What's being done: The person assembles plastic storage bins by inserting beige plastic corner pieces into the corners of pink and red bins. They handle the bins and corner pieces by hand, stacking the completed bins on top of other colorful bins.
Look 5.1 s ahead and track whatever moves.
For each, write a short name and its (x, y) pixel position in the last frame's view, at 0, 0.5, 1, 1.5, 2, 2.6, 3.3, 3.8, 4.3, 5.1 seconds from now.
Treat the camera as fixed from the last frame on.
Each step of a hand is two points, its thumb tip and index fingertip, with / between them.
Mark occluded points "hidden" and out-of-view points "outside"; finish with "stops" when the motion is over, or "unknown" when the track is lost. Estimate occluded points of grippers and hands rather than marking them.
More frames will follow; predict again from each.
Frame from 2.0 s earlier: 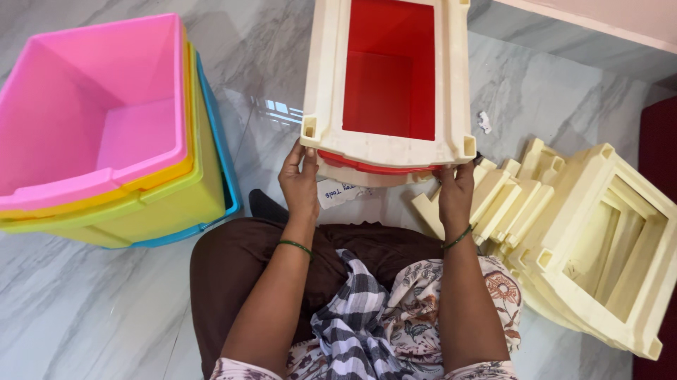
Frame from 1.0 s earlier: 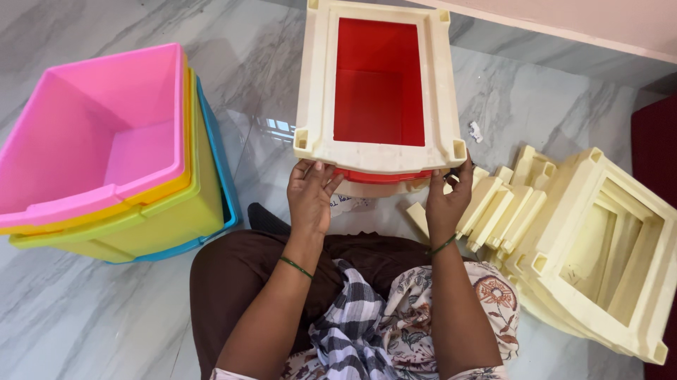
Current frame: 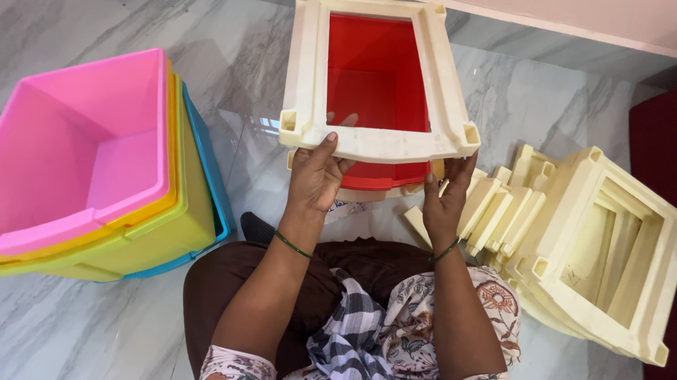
beige rectangular plastic frame: (378, 76) (387, 71) (396, 59) (440, 78) (544, 131) (606, 241) (598, 246) (598, 226) stops
left hand: (334, 133)/(333, 115) (344, 122)/(347, 104) (351, 132)/(353, 109) (390, 167)/(391, 136) (497, 212)/(493, 177) (558, 279)/(552, 277) (549, 294)/(537, 304) (503, 251)/(500, 251) (345, 160)/(332, 157) (332, 156)/(333, 159)
right hand: (429, 173)/(477, 147) (471, 155)/(487, 132) (483, 139)/(486, 125) (520, 185)/(536, 166) (611, 254)/(624, 238) (644, 350)/(653, 340) (648, 358)/(639, 352) (627, 276)/(658, 281) (387, 182)/(403, 159) (393, 178)/(398, 162)

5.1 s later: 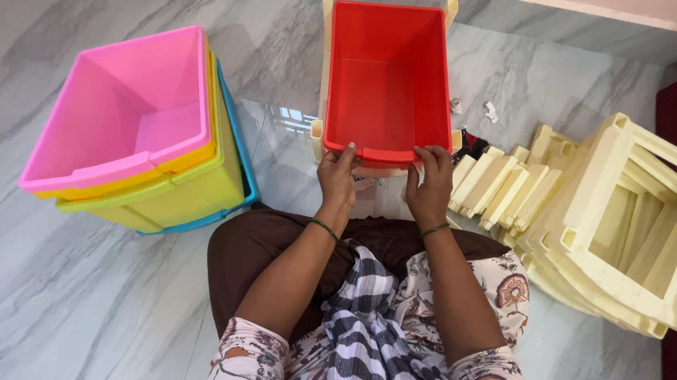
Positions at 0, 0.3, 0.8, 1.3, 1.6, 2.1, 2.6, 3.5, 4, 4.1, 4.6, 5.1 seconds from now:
red plastic bin: (387, 87) (388, 94) (387, 92) (250, 90) (113, 105) (137, 95) (141, 100) (128, 100) stops
left hand: (351, 145)/(352, 149) (352, 152)/(353, 156) (353, 172)/(354, 169) (202, 203)/(189, 170) (29, 187)/outside (21, 119)/(20, 79) (74, 141)/(72, 109) (322, 146)/(302, 108) (325, 161)/(321, 144) (326, 161)/(322, 145) stops
right hand: (411, 166)/(417, 150) (415, 170)/(422, 154) (426, 176)/(437, 169) (337, 132)/(342, 111) (216, 96)/(176, 57) (193, 95)/(150, 49) (213, 134)/(190, 104) (344, 168)/(343, 144) (326, 182)/(326, 148) stops

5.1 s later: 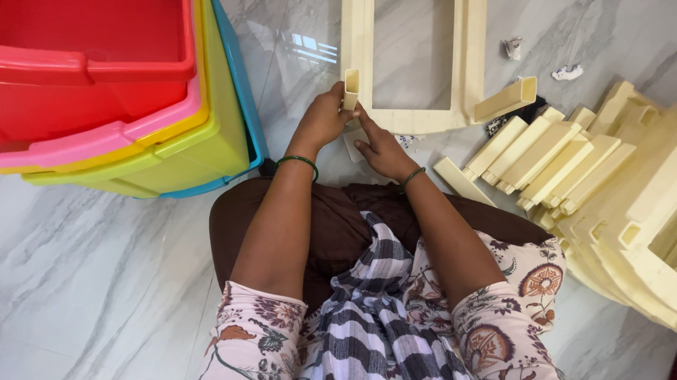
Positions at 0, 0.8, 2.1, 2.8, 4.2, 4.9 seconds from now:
beige rectangular plastic base frame: (413, 51) (413, 51) (413, 51) (413, 51) (413, 51) (405, 39)
beige plastic corner post: (351, 90) (353, 100) (344, 71) (470, 68) (603, 148) (573, 169)
left hand: (356, 113)/(348, 93) (354, 116)/(351, 92) (355, 97)/(344, 80) (436, 111)/(434, 79) (526, 157)/(527, 146) (405, 138)/(406, 105)
right hand: (356, 144)/(357, 103) (357, 143)/(358, 107) (358, 142)/(357, 103) (427, 114)/(432, 90) (540, 135)/(566, 144) (459, 119)/(493, 83)

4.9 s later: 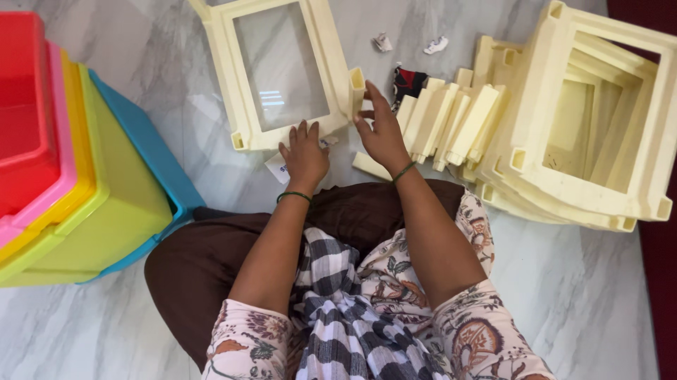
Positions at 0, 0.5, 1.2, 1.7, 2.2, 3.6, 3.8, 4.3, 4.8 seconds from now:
beige rectangular plastic base frame: (281, 68) (268, 80) (268, 98) (271, 102) (271, 99) (277, 75) (277, 75) (277, 75) (270, 79)
beige plastic corner post: (357, 93) (328, 129) (329, 132) (332, 127) (333, 137) (435, 86) (470, 109) (474, 111) (466, 126)
left hand: (327, 150)/(315, 121) (335, 155)/(325, 124) (340, 154)/(334, 129) (345, 152)/(336, 135) (341, 151)/(334, 132) (419, 128)/(418, 101) (444, 135)/(445, 115) (447, 138)/(446, 125) (323, 148)/(312, 124)
right hand: (355, 119)/(369, 79) (335, 142)/(339, 112) (328, 143)/(328, 124) (334, 141)/(334, 117) (334, 149)/(332, 126) (433, 120)/(441, 112) (459, 128)/(477, 123) (474, 127)/(493, 124) (348, 126)/(352, 109)

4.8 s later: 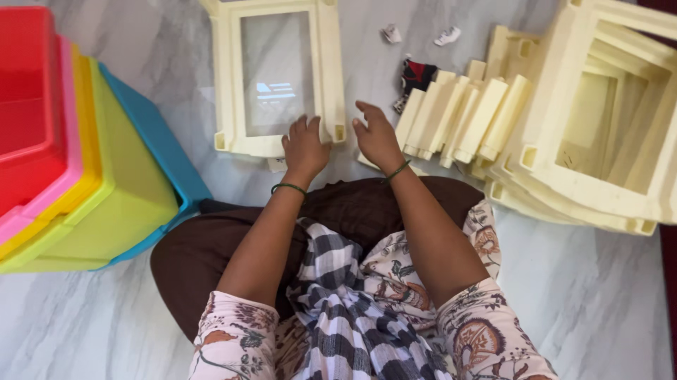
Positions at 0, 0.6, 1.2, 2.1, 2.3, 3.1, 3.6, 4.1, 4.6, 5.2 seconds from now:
beige rectangular plastic base frame: (277, 74) (274, 122) (277, 114) stops
beige plastic corner post: hidden (315, 17) (315, 17) (319, 23) (321, 28) (321, 29) (325, 10) (434, 44) (496, 76) (517, 91)
left hand: (331, 144)/(320, 119) (330, 172)/(317, 171) (323, 73)/(312, 56) (329, 38)/(321, 23) (329, 52)/(322, 26) (326, 36)/(319, 21) (337, 35)/(323, 19) (417, 78)/(410, 76) (469, 106)/(465, 101) (466, 135)/(469, 123)
right hand: (357, 122)/(361, 104) (344, 147)/(352, 148) (322, 108)/(335, 70) (317, 108)/(324, 55) (318, 106)/(323, 60) (318, 107)/(326, 63) (325, 85)/(331, 48) (406, 111)/(408, 100) (474, 117)/(467, 121) (481, 116)/(489, 94)

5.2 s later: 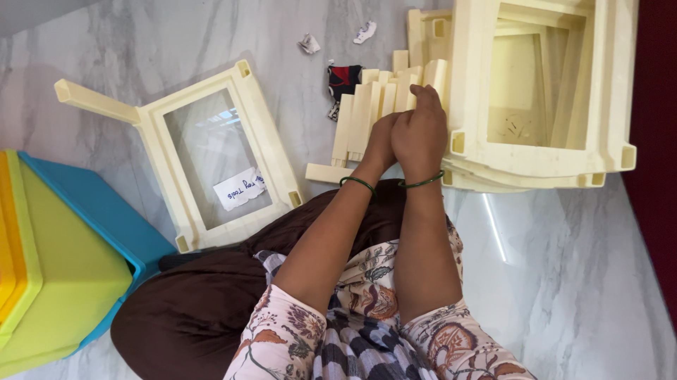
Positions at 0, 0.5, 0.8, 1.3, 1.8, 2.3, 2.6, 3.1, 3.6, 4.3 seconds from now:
beige plastic corner post: (434, 84) (434, 122) stops
beige plastic corner post: (97, 102) (97, 102) (97, 102) (97, 102) (105, 90) (106, 89) (104, 88) (107, 90) (105, 92) (100, 87)
left hand: (412, 130)/(413, 116) (321, 139)/(321, 125) (216, 165)/(211, 154) (153, 143)/(137, 133) (160, 133)/(122, 113) (179, 129)/(128, 114) (178, 128)/(129, 111) (178, 129)/(124, 115) (180, 127)/(126, 111) (162, 124)/(112, 108)
right hand: (412, 114)/(415, 88) (319, 140)/(323, 118) (237, 184)/(232, 163) (170, 172)/(159, 153) (127, 117)/(106, 77) (115, 103)/(115, 84) (118, 106)/(114, 86) (114, 104)/(114, 82) (119, 108)/(103, 77) (104, 100)/(104, 66)

